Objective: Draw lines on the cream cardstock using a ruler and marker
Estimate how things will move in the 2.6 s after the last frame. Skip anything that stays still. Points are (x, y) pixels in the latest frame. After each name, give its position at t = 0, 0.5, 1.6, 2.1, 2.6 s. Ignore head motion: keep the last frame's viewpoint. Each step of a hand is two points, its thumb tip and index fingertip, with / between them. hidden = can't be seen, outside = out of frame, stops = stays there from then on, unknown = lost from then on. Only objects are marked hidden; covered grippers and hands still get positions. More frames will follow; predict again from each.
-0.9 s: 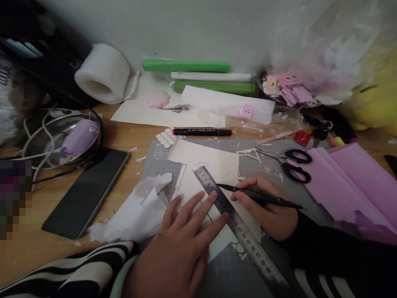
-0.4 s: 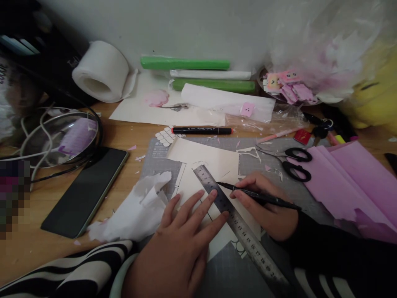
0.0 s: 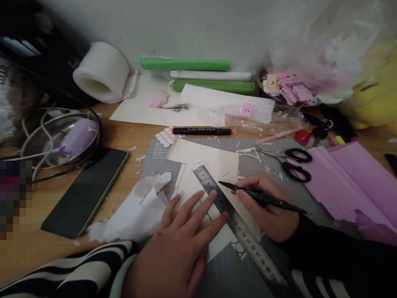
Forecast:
steel ruler: (238, 226) (238, 226) (226, 233) (225, 232) (233, 213)
thin black marker: (261, 197) (261, 204) (273, 206) (256, 234) (265, 226)
small cream cardstock piece with drawn lines: (221, 232) (221, 232) (221, 232) (225, 213) (224, 226)
right hand: (238, 192)/(236, 190) (239, 195)/(238, 197) (243, 195)/(242, 202) (255, 232)/(251, 243) (263, 211)/(256, 222)

